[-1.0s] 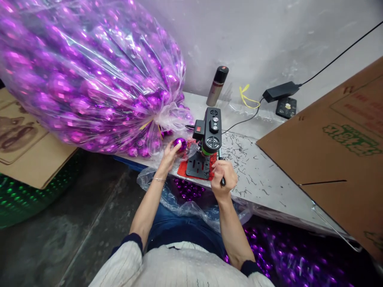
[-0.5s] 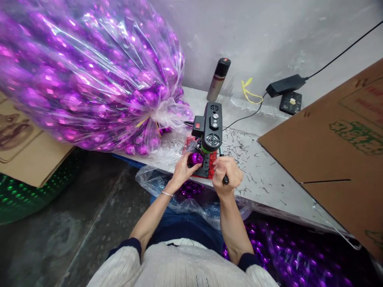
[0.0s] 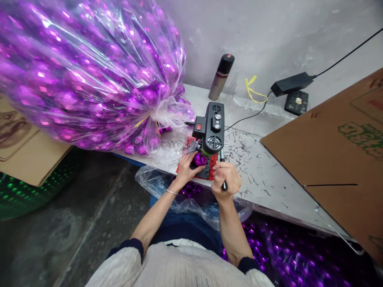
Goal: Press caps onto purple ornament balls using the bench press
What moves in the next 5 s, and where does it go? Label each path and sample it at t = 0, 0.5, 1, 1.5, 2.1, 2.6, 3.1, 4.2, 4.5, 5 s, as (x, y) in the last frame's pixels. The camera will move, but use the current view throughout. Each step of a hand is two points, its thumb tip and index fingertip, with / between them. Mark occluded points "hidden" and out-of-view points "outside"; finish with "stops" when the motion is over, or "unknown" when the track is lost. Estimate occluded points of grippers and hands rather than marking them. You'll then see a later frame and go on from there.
black press lever handle: (224, 181) (219, 181) (218, 181) (222, 182) (220, 182) (220, 182) (223, 182) (227, 170) stops
purple ornament ball: hidden hidden hidden hidden hidden (173, 137) (179, 157) hidden hidden hidden
left hand: (205, 166)/(199, 152) (205, 166)/(199, 153) (206, 166)/(199, 153) (204, 167)/(199, 154) (174, 138)/(173, 131) (177, 137)/(173, 131) (173, 152)/(182, 154) (169, 160)/(169, 157) (168, 148)/(167, 142) (174, 135)/(173, 129)
right hand: (218, 171)/(212, 176) (214, 177)/(209, 178) (214, 178)/(209, 179) (218, 171)/(211, 176) (216, 172)/(209, 178) (216, 172)/(209, 179) (218, 169)/(212, 176) (267, 242)/(259, 241) (265, 235)/(266, 240) (232, 199)/(250, 197)

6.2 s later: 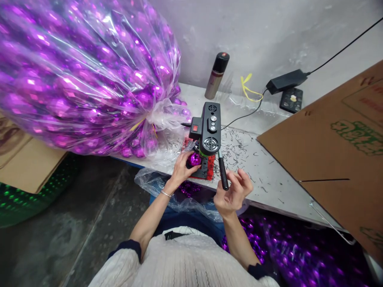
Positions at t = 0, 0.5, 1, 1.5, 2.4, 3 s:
black press lever handle: (223, 174) (223, 174) (222, 173) (222, 173) (223, 174) (216, 182)
right hand: (219, 182)/(229, 173) (221, 185)/(230, 178) (226, 190)/(237, 185) (228, 193)/(239, 188) (208, 177)/(222, 165) (212, 177)/(207, 179)

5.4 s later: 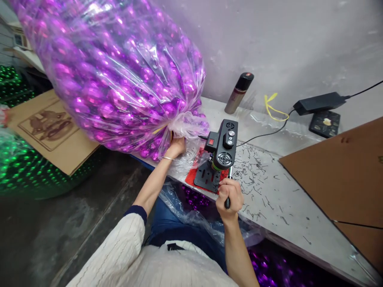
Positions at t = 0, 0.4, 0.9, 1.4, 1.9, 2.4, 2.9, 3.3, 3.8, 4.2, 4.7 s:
black press lever handle: (228, 198) (229, 197) (236, 197) (235, 198) (228, 199) (227, 198) (234, 196) (230, 196) stops
purple ornament ball: hidden (187, 157) (205, 169) (210, 173) (211, 174) (211, 174) (211, 173) (200, 200) hidden hidden hidden
purple ornament ball: hidden (179, 141) (179, 141) (179, 141) (179, 141) (179, 141) (179, 141) (179, 141) (184, 142) (187, 166) (204, 171)

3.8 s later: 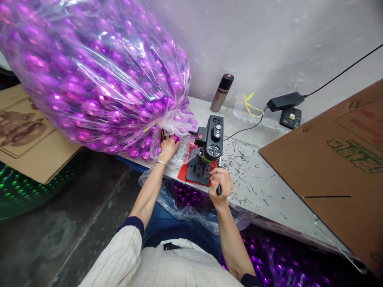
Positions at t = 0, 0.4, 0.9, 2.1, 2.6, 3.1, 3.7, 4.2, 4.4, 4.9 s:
purple ornament ball: (175, 139) (180, 161) (196, 165) (202, 166) (202, 166) (200, 171) hidden hidden hidden hidden
purple ornament ball: hidden hidden hidden hidden hidden hidden hidden (180, 141) (182, 148) (187, 164)
left hand: (179, 141)/(174, 136) (180, 157)/(181, 156) (200, 169)/(192, 158) (207, 174)/(201, 160) (206, 173)/(201, 159) (204, 178)/(200, 162) unknown

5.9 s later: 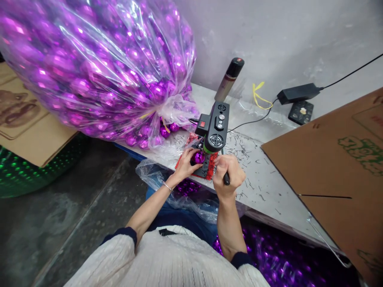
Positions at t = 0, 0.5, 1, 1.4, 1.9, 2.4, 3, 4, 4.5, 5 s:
black press lever handle: (226, 175) (224, 175) (216, 179) (215, 179) (215, 179) (222, 177) (216, 179) (218, 179) (223, 177) (226, 175)
purple ornament ball: (174, 127) (174, 127) (174, 127) (174, 127) (174, 127) (174, 127) hidden (185, 160) (187, 158) (197, 159)
left hand: (202, 164)/(199, 150) (205, 166)/(200, 149) (204, 166)/(200, 151) (204, 166)/(200, 152) (204, 165)/(200, 151) (202, 168)/(200, 154) (177, 131)/(177, 125) (180, 154)/(186, 155) (187, 158)/(185, 150) (200, 164)/(197, 151)
right hand: (220, 161)/(213, 165) (219, 163)/(212, 166) (213, 171)/(207, 172) (213, 173)/(206, 173) (212, 172)/(206, 173) (217, 165)/(209, 170) (213, 168)/(206, 173) (213, 168)/(207, 172) (218, 164)/(211, 169) (221, 161)/(214, 167)

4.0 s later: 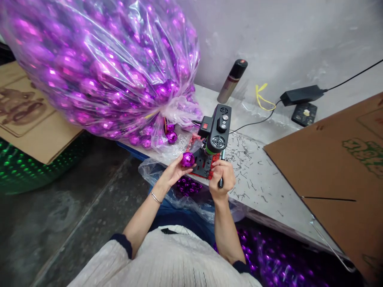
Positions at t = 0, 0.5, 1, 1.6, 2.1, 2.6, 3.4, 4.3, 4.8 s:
black press lever handle: (221, 179) (226, 177) (230, 175) (227, 176) (218, 178) (218, 178) (229, 175) (222, 177) (222, 178)
purple ornament ball: (188, 159) (189, 158) (200, 159) (202, 159) (203, 158) (202, 158) (200, 173) hidden hidden
purple ornament ball: (172, 137) (172, 137) (172, 137) (172, 137) (172, 137) (172, 137) (172, 137) (181, 137) (194, 156)
left hand: (183, 154)/(189, 155) (190, 158)/(188, 150) (203, 164)/(200, 151) (205, 167)/(201, 151) (206, 167)/(201, 152) (206, 166)/(201, 152) (201, 181)/(202, 166) (184, 144)/(185, 132) (197, 158)/(193, 148)
right hand: (217, 168)/(210, 172) (221, 164)/(214, 169) (225, 161)/(217, 167) (222, 165)/(214, 169) (216, 172)/(209, 172) (216, 172)/(209, 172) (226, 161)/(217, 169) (219, 167)/(211, 171) (219, 167)/(212, 171)

